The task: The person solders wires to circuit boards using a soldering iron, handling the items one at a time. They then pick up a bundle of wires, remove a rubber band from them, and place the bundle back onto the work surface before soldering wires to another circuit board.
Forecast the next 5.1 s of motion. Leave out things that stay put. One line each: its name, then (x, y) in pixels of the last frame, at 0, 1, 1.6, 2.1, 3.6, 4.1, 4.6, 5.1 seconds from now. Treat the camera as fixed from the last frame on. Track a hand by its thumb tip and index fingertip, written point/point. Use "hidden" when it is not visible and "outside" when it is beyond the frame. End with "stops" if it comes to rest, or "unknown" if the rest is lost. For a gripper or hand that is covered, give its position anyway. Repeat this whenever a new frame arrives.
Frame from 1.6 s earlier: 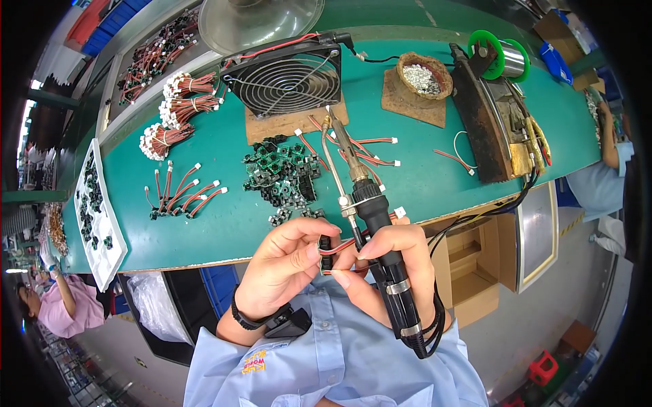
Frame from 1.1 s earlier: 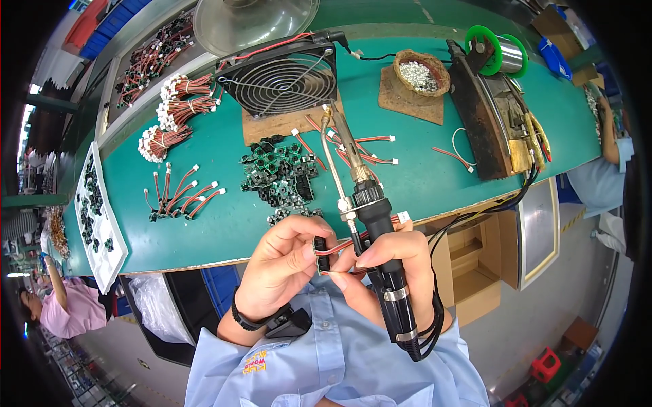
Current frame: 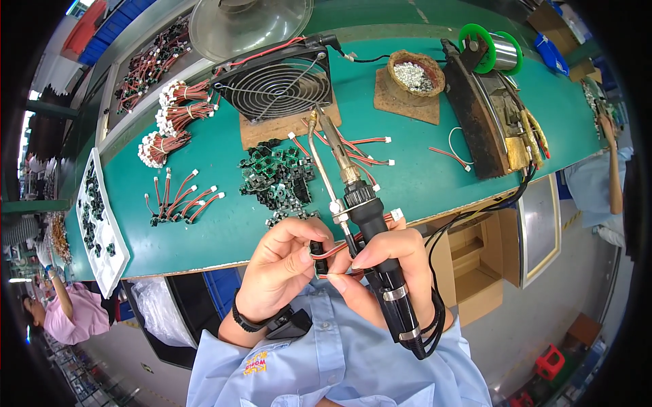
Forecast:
right hand: (329, 281)/(353, 258) (333, 274)/(366, 260) (332, 275)/(361, 260) (333, 275)/(362, 260) (328, 275)/(361, 262) (330, 281)/(359, 268) (341, 286)/(351, 273) (340, 285)/(349, 270)

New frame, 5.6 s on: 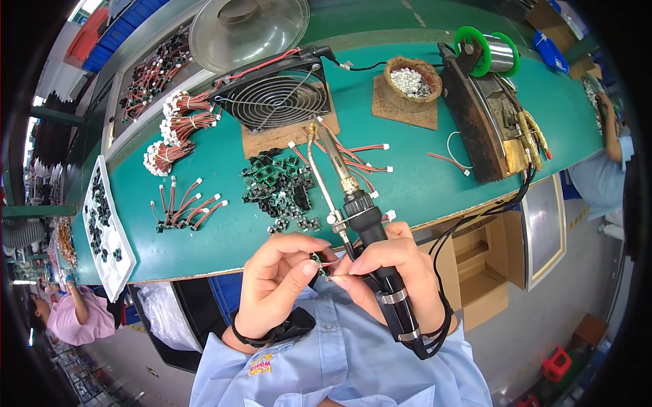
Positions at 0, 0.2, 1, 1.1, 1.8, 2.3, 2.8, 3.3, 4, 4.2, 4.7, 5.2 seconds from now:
black soldering iron with solder feed tube: (366, 219) (367, 211) (364, 288) (359, 285) (364, 285) (364, 291) (368, 293) (436, 197) (371, 177) (381, 177) (381, 219) (377, 216)
pair of small green circuit boards with a red lead: (319, 265) (312, 261) (259, 222) (257, 223) (264, 225) (263, 228) (259, 233) (253, 239) (168, 228) (168, 228) (168, 228) hidden
red and black wire with white plug: (344, 276) (342, 270) (297, 205) (296, 205) (302, 206) (304, 206) (307, 216) (310, 227) (193, 218) (193, 218) (193, 218) hidden
left hand: (311, 268)/(318, 244) (309, 265)/(315, 243) (274, 226)/(267, 219) (271, 227)/(268, 220) (279, 230)/(272, 224) (280, 232)/(273, 224) unknown
right hand: (341, 278)/(355, 266) (335, 280)/(354, 257) (355, 312)/(357, 293) (354, 311)/(350, 291) (356, 310)/(355, 290) (355, 319)/(361, 293) (357, 323)/(365, 298) (402, 212)/(428, 183) (368, 196)/(361, 180) (374, 199)/(367, 183) (354, 257)/(368, 238) (351, 256)/(364, 236)

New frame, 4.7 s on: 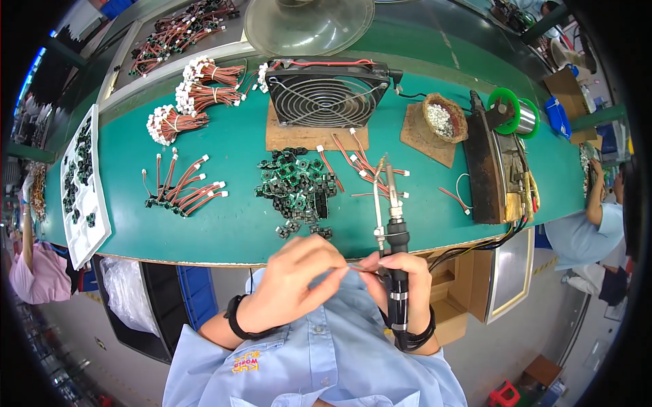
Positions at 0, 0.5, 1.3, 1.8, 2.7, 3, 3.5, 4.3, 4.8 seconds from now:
black soldering iron with solder feed tube: (397, 241) (392, 237) (399, 228) (385, 236) (382, 235) (382, 233) (380, 233) (401, 277) (377, 301)
pair of small green circuit boards: (287, 229) (287, 229) (335, 272) (336, 278) (337, 277) (339, 277) (336, 283) (324, 240) (317, 232)
red and black wire with white plug: (362, 270) (367, 268) (357, 272) (353, 283) (351, 284) (354, 282) (358, 284) (354, 222) (352, 210)
left hand: (338, 273)/(337, 264) (289, 238)/(279, 226) (321, 275)/(332, 253) (319, 267)/(335, 258) (321, 271)/(339, 258) (322, 272)/(337, 258) (324, 276)/(335, 265) (317, 240)/(310, 231) (315, 237)/(309, 230)
right hand: (362, 271)/(386, 257) (356, 269)/(379, 253) (354, 277)/(392, 250) (344, 287)/(373, 268) (343, 285)/(374, 266) (344, 284)/(374, 261) (350, 281)/(381, 259) (378, 310)/(416, 277) (365, 322)/(375, 308)

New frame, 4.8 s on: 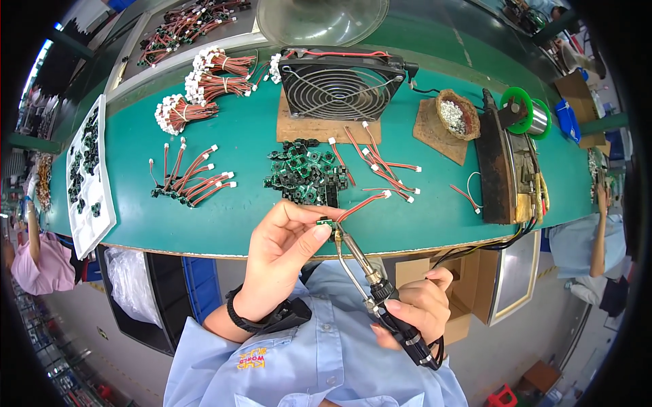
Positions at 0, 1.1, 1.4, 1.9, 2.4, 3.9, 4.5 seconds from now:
black soldering iron with solder feed tube: (385, 298) (383, 296) (383, 298) (387, 302) (409, 197) (422, 227) (404, 233)
pair of small green circuit boards: (327, 225) (327, 225) (327, 225) (327, 227) (281, 229) (343, 264) (341, 268)
red and black wire with white plug: (363, 203) (361, 201) (361, 200) (361, 201) (313, 198) (376, 239) (370, 257)
red and black wire with white plug: (391, 188) (391, 188) (391, 188) (391, 188) (391, 188) (386, 273) (371, 288)
left hand: (325, 231)/(318, 223) (326, 232)/(318, 225) (326, 231)/(318, 225) (325, 232)/(317, 226) (273, 229)/(267, 227) (338, 266)/(342, 246) (328, 260)/(344, 249)
right hand: (371, 319)/(382, 305) (368, 320)/(383, 301) (366, 325)/(385, 301) (371, 330)/(390, 303) (393, 207)/(402, 186) (375, 274)/(417, 245) (352, 287)/(393, 267)

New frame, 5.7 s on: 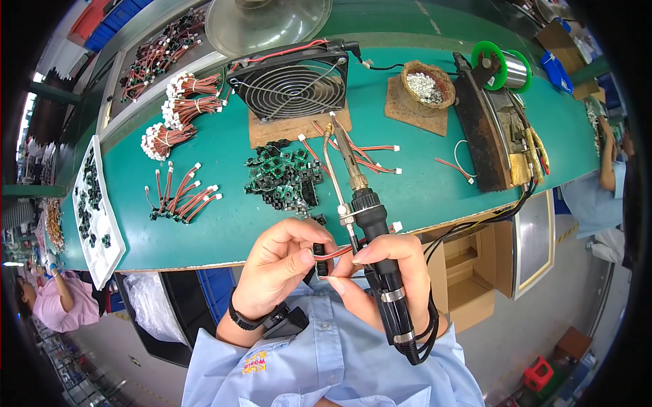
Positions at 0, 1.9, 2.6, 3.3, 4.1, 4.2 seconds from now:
black soldering iron with solder feed tube: (371, 217) (369, 213) (368, 213) (377, 207) (377, 290) (377, 290)
pair of small green circuit boards: (320, 259) hidden (324, 264) (321, 255) (293, 215) (293, 215)
red and black wire with white plug: (344, 250) hidden (347, 252) (348, 243) (295, 194) (294, 194)
red and black wire with white plug: (347, 278) (346, 277) (349, 277) (352, 266) (335, 201) (334, 201)
right hand: (334, 282)/(363, 253) (335, 281)/(361, 249) (336, 280)/(360, 247) (341, 272)/(367, 240) (364, 318)/(380, 292) (364, 317)/(380, 291)

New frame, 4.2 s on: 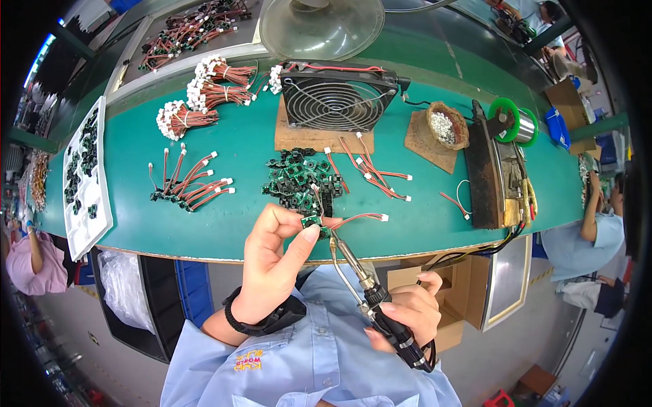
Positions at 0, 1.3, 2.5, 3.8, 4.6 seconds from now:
black soldering iron with solder feed tube: (380, 303) (381, 307) (431, 236) (437, 226) (407, 224)
pair of small green circuit boards: (315, 224) (318, 230) (176, 207) (186, 200) (186, 200)
red and black wire with white plug: (319, 203) (319, 206) (191, 194) (194, 176) (194, 176)
red and black wire with white plug: (359, 217) (362, 218) (213, 199) (213, 184) (213, 184)
bunch of circuit boards with red wires: (186, 185) (186, 185) (174, 183) stops
small green circuit board: hidden hidden (327, 233) (326, 230) (316, 246)
red and black wire with white plug: hidden hidden hidden (411, 234) (367, 259)
left hand: (312, 230)/(304, 228) (317, 236)/(303, 235) (184, 217)/(174, 211) (332, 245)/(326, 233) (318, 260)/(325, 241)
right hand: (363, 328)/(384, 304) (363, 330)/(385, 309) (405, 244)/(424, 226) (400, 240)/(427, 231) (366, 265)/(400, 244)

